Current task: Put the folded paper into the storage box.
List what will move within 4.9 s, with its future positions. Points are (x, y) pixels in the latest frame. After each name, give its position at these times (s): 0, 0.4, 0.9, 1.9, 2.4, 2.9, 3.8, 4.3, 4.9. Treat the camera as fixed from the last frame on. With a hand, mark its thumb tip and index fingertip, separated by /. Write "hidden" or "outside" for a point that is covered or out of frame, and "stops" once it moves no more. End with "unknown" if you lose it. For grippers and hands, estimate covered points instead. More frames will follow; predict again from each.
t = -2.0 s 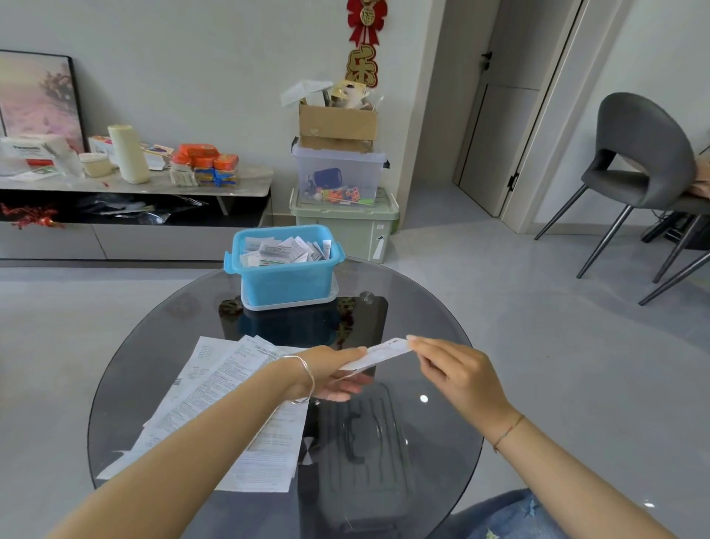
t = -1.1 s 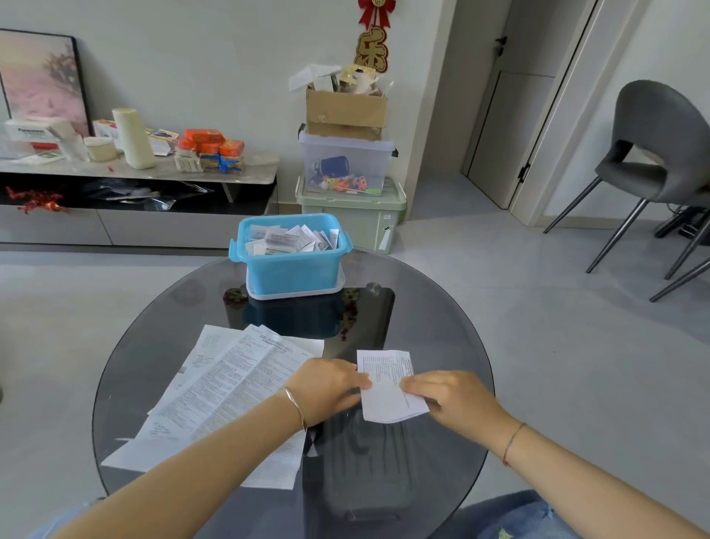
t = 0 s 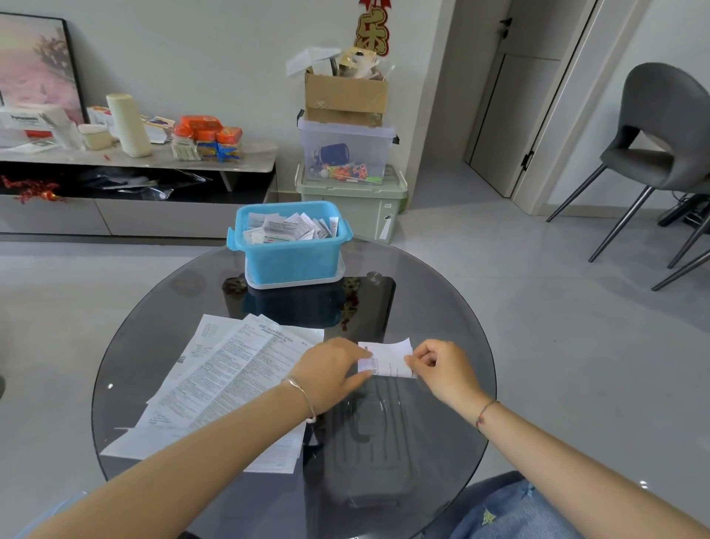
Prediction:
small white folded leaflet with bold black print: (386, 359) (385, 359) (385, 358) (384, 360) (390, 332) (385, 357) (390, 357) (388, 356) (383, 358)
left hand: (371, 365)/(372, 345) (378, 396)/(382, 364) (385, 397)/(384, 364) (366, 383)/(372, 359) (375, 342)/(373, 332) (361, 357)/(370, 334) (379, 358)/(369, 366) (377, 353)/(370, 358) (381, 385)/(378, 359)
right hand: (406, 357)/(415, 366) (407, 357)/(414, 364) (390, 390)/(385, 386) (393, 383)/(397, 371) (412, 347)/(400, 328) (407, 372)/(396, 368) (402, 359)/(406, 365) (396, 353)/(404, 355) (396, 351)/(403, 357)

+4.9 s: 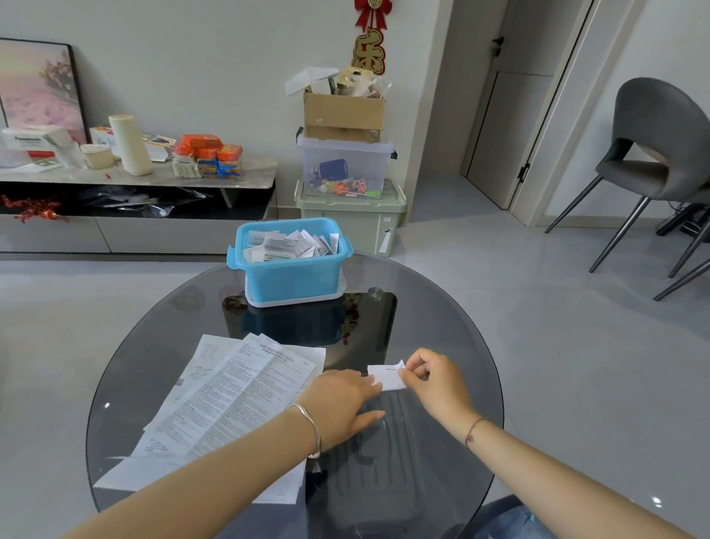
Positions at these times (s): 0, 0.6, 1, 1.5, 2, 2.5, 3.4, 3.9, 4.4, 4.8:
small white folded leaflet with bold black print: (387, 377) (388, 376) (391, 380) (410, 373) (406, 373) (387, 386) (378, 388) (337, 334) (331, 231) (323, 235)
left hand: (386, 405)/(382, 378) (400, 421)/(390, 378) (384, 411)/(382, 384) (388, 372)/(395, 367) (396, 360)/(401, 354) (387, 371)/(389, 373) (393, 373)/(394, 371) (337, 312)/(343, 312) (295, 244)/(298, 224) (297, 246)/(304, 236)
right hand: (400, 370)/(408, 376) (419, 402)/(397, 395) (436, 396)/(406, 392) (430, 394)/(413, 376) (418, 368)/(417, 354) (405, 366)/(395, 360) (398, 372)/(398, 373) (358, 322)/(357, 323) (346, 224)/(342, 222) (334, 221)/(332, 226)

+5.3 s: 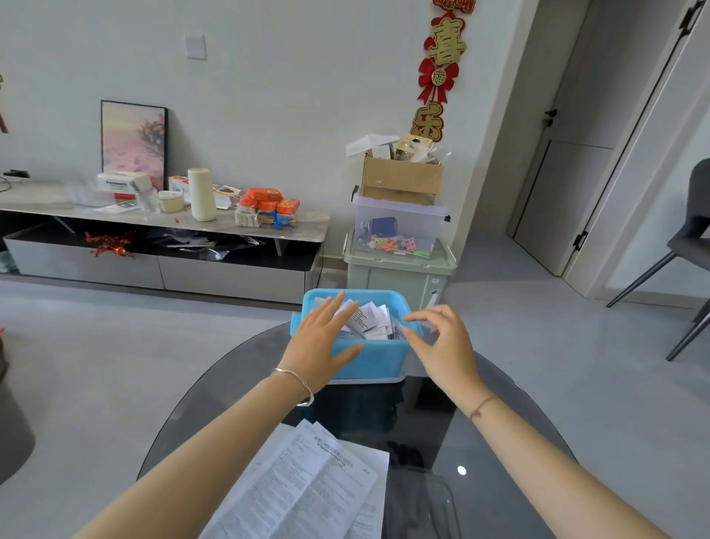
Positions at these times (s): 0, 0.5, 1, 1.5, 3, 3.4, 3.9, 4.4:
white leaflet with dense text columns: (305, 495) (300, 525) (318, 509) (395, 489) (475, 512) (473, 516) stops
left hand: (363, 342)/(358, 296) (331, 535)/(305, 424) (333, 435)/(320, 397) (379, 385)/(378, 381) outside/(460, 504) outside/(459, 515) outside/(455, 520) outside/(458, 529)
right hand: (403, 327)/(401, 320) (345, 476)/(358, 457) (385, 451)/(381, 462) (434, 435)/(427, 420) (480, 505)/(482, 498) (480, 487)/(497, 506) (482, 486)/(490, 474) outside

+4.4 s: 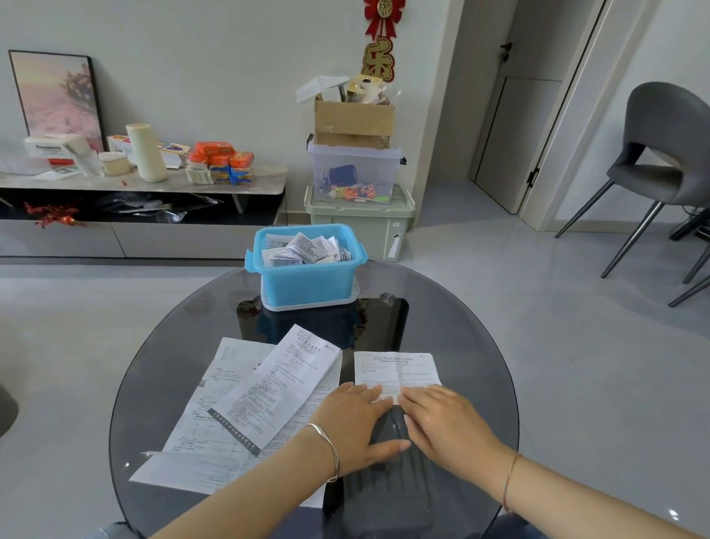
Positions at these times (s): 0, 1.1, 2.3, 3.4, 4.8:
left hand: (409, 440)/(394, 393) (390, 444)/(369, 394) (379, 360)/(380, 361) (388, 384)/(379, 391) (405, 421)/(407, 383)
right hand: (408, 417)/(401, 411) (416, 415)/(421, 412) (437, 392)/(417, 354) (425, 380)/(435, 394) (419, 414)/(405, 407)

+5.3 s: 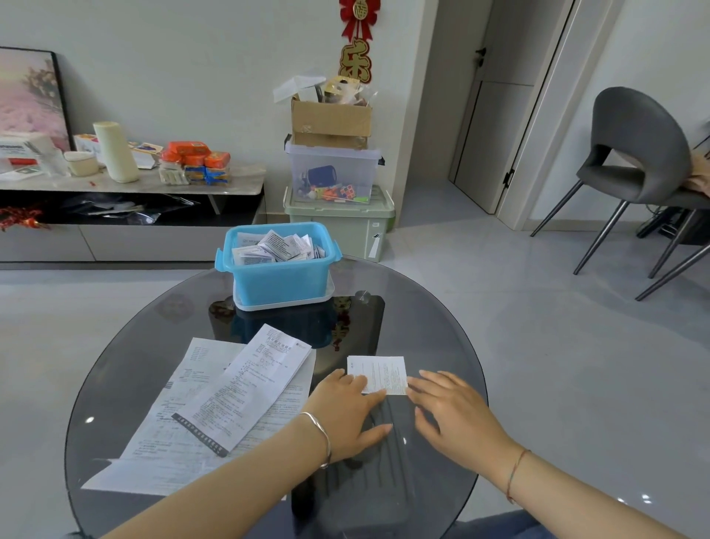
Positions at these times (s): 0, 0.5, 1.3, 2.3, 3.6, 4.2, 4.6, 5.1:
white leaflet with dense text columns: (377, 374) (375, 375) (387, 388) (384, 379) (381, 381) (383, 382) (387, 375) (327, 327)
left hand: (390, 422)/(383, 386) (362, 421)/(351, 394) (376, 410)/(384, 377) (370, 371)/(358, 387) (394, 426)/(374, 391) (391, 410)/(362, 399) (371, 377)/(370, 376) (320, 305)/(319, 305)
right hand: (417, 411)/(406, 406) (390, 414)/(397, 388) (407, 387)/(395, 371) (395, 377)/(399, 384) (400, 410)/(388, 398) (419, 407)/(404, 387) (407, 391)/(394, 377) (349, 315)/(347, 320)

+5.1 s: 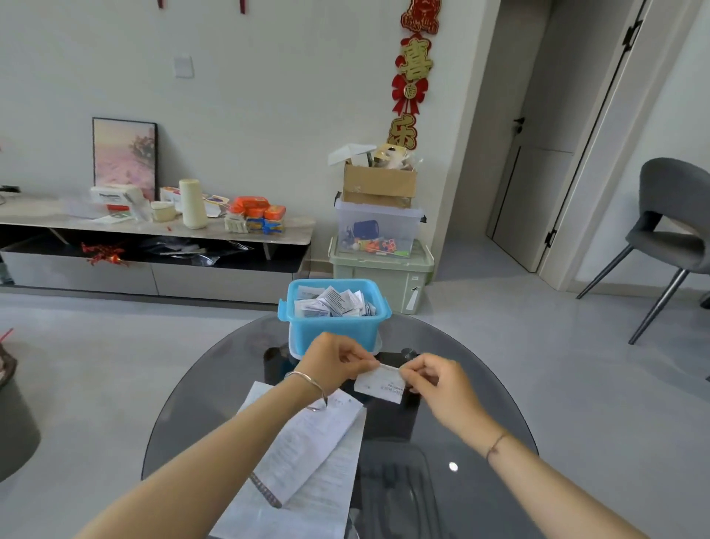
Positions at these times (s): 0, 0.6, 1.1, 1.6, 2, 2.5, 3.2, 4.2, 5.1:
white leaflet with dense text columns: (380, 383) (382, 282) (357, 295) hidden hidden hidden hidden hidden hidden
narrow white leaflet with dark stripe: (307, 442) (307, 442) (307, 442) (307, 442) (314, 435) (318, 422) (422, 430) stops
left hand: (375, 361)/(374, 362) (342, 302)/(342, 285) (342, 305)/(343, 287) (341, 332)/(338, 297) (344, 430)/(310, 370) (329, 392)/(304, 356) (394, 406)/(413, 393) (409, 451)/(413, 422) (421, 491)/(420, 440)
right hand: (401, 373)/(400, 378) (393, 277)/(395, 275) (361, 285)/(360, 289) (367, 320)/(367, 320) (342, 409)/(350, 382) (356, 384)/(354, 391) (450, 421)/(436, 407) (435, 441)/(443, 445) (432, 431)/(441, 437)

